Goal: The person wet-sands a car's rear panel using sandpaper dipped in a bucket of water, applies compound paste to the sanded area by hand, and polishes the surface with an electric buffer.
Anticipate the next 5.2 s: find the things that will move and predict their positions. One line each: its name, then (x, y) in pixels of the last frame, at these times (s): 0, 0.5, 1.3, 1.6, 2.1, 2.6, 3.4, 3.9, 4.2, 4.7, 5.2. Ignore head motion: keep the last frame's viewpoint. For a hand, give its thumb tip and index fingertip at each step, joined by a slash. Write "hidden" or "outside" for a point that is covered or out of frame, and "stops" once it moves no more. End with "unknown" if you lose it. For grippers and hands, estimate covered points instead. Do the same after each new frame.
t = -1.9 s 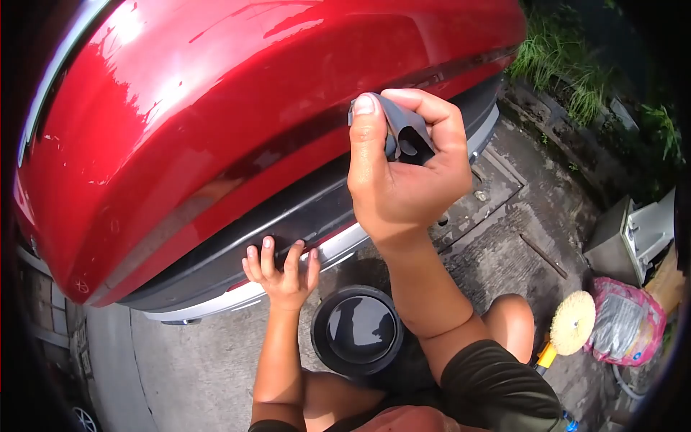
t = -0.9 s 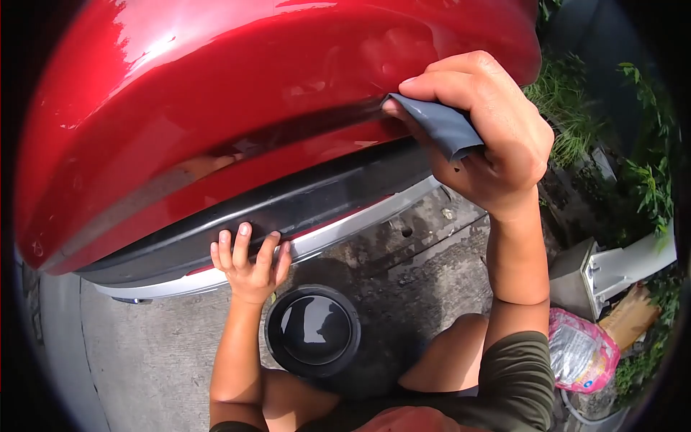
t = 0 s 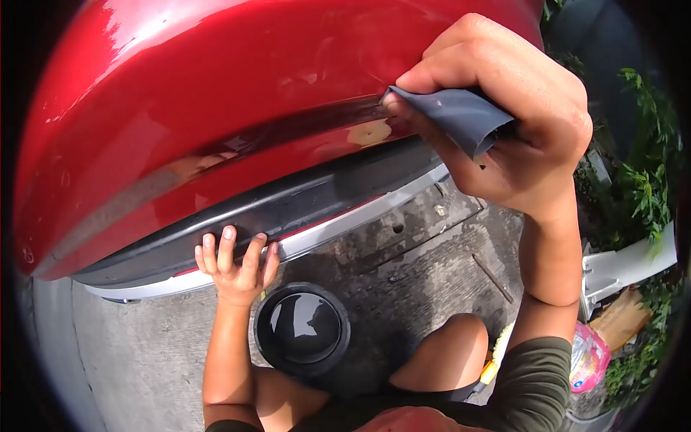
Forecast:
dark gray folded sandpaper: (460, 117) (468, 116) (491, 117) (504, 114) (531, 109) (564, 123) (526, 109) (526, 108) (524, 109) (509, 114) (475, 119)
right hand: (414, 92)/(423, 75) (413, 88)/(429, 78) (456, 93)/(469, 85) (470, 92)/(486, 86) (498, 92)/(513, 91) (533, 108)/(546, 106) (497, 91)/(514, 88) (494, 90)/(510, 86) (493, 87)/(511, 87) (481, 93)/(500, 91) (453, 102)/(470, 81)

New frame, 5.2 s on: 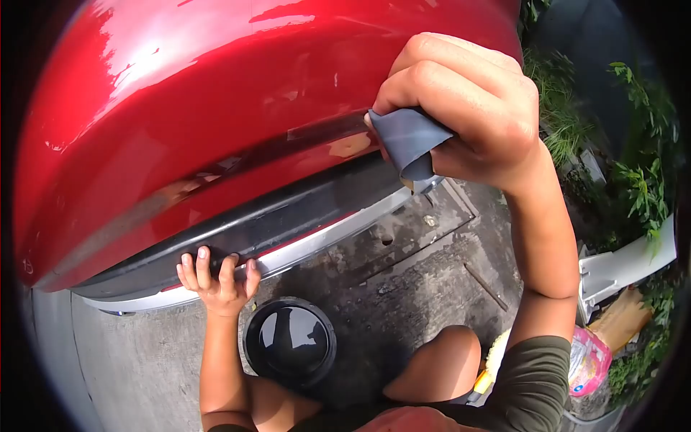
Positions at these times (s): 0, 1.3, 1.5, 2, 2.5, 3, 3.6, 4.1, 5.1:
dark gray folded sandpaper: (409, 138) (489, 112) (484, 112) (417, 132) (484, 137) (476, 125) (466, 127) (477, 125) (468, 130)
right hand: (387, 122)/(396, 98) (455, 104)/(471, 96) (451, 104)/(463, 95) (399, 126)/(401, 106) (453, 116)/(450, 114) (448, 102)/(447, 108) (436, 100)/(437, 108) (448, 99)/(448, 107) (436, 101)/(435, 109)

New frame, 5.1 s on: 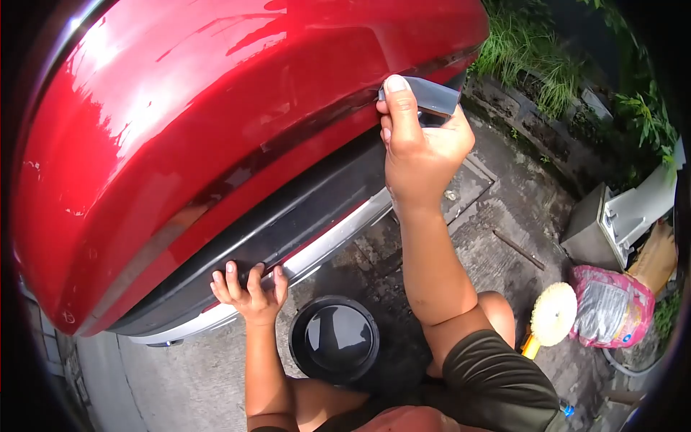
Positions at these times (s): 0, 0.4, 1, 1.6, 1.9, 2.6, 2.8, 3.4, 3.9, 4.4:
dark gray folded sandpaper: (429, 96) (409, 107) (345, 146) (401, 142) (473, 189) (576, 177) (591, 183) (464, 172) (461, 185) (544, 171)
left hand: (275, 267)/(259, 267) (276, 266)/(261, 266) (275, 268)/(261, 267) (275, 268)/(259, 267) (316, 333)/(269, 277) (523, 109)/(529, 91) (493, 206)/(490, 196) outside (298, 398)/(242, 392) (459, 68)/outside
right hand: (389, 79)/(393, 87) (371, 92)/(374, 97) (293, 133)/(308, 132) (352, 127)/(364, 125) (438, 176)/(442, 177) (579, 158)/(562, 165) (598, 164)/(578, 169) (446, 173)/(440, 159) (437, 185)/(431, 169) (535, 163)/(525, 149)

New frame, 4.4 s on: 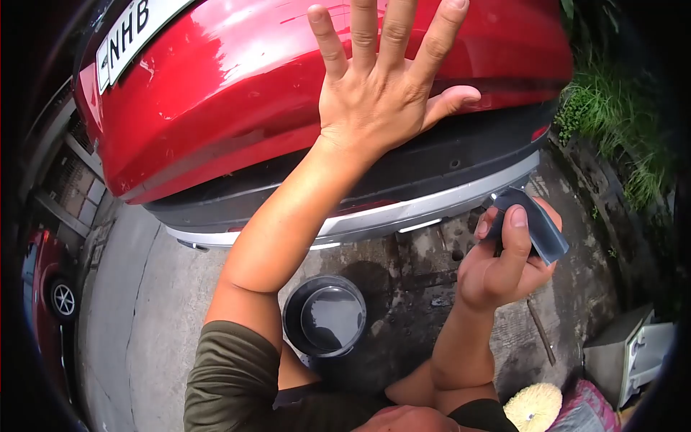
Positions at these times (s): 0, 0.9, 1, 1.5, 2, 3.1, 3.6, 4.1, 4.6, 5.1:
dark gray folded sandpaper: (533, 224) (551, 224) (539, 221) (539, 241) (527, 222) hidden hidden hidden hidden hidden
left hand: (472, 90)/(446, 1) (377, 172)/(393, 106) (328, 182)/(324, 114) (411, 174)/(349, 102) (396, 319)/(420, 304) (349, 390)/(341, 383) (354, 386)/(354, 378) (356, 386)/(358, 374) (354, 387)/(358, 371) (341, 389)/(357, 369)
right hand: (520, 208)/(521, 192) (546, 213)/(544, 200) (530, 213)/(535, 197) (526, 232)/(534, 209) (513, 213)/(518, 197) (332, 326)/(326, 315) (317, 321)/(315, 317) (327, 325)/(323, 317) (333, 323)/(332, 322) (318, 304)/(318, 299)

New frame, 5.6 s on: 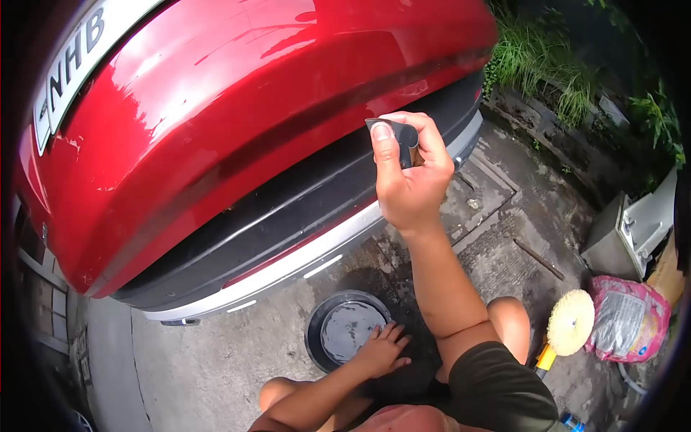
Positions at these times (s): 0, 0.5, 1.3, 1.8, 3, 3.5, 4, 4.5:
dark gray folded sandpaper: (398, 138) (391, 105) (375, 111) (396, 104) (351, 120) (328, 136) (346, 126) (393, 105)
right hand: (374, 128)/(381, 124) (365, 91)/(379, 90) (351, 95)/(368, 92) (361, 92)/(375, 92) (311, 114)/(327, 112) (300, 121)/(317, 118) (306, 118)/(323, 114) (362, 87)/(369, 98)

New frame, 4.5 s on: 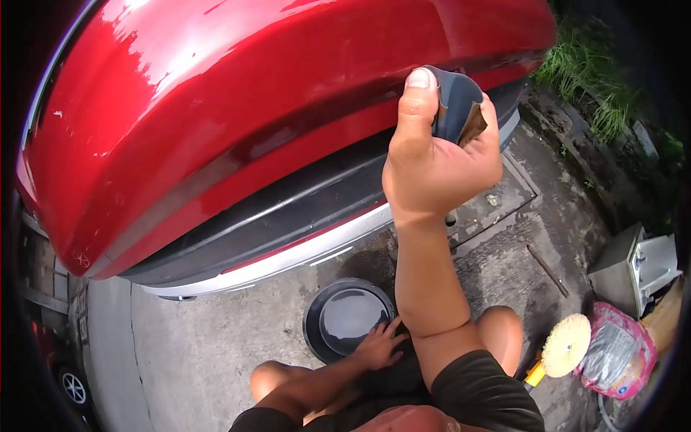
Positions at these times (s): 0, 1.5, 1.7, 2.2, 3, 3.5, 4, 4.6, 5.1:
dark gray folded sandpaper: (457, 105) (474, 102) (468, 101) (392, 124) hidden hidden hidden hidden hidden
left hand: (399, 354)/(406, 334) (399, 354)/(407, 334) (398, 354)/(406, 334) (398, 357)/(404, 337) (411, 387)/(419, 372) (402, 324)/(405, 310) unknown
right hand: (418, 72)/(423, 88) (428, 74)/(443, 83) (401, 77)/(419, 89) (349, 100)/(376, 100) (343, 307)/(353, 305) (376, 298)/(371, 290) unknown

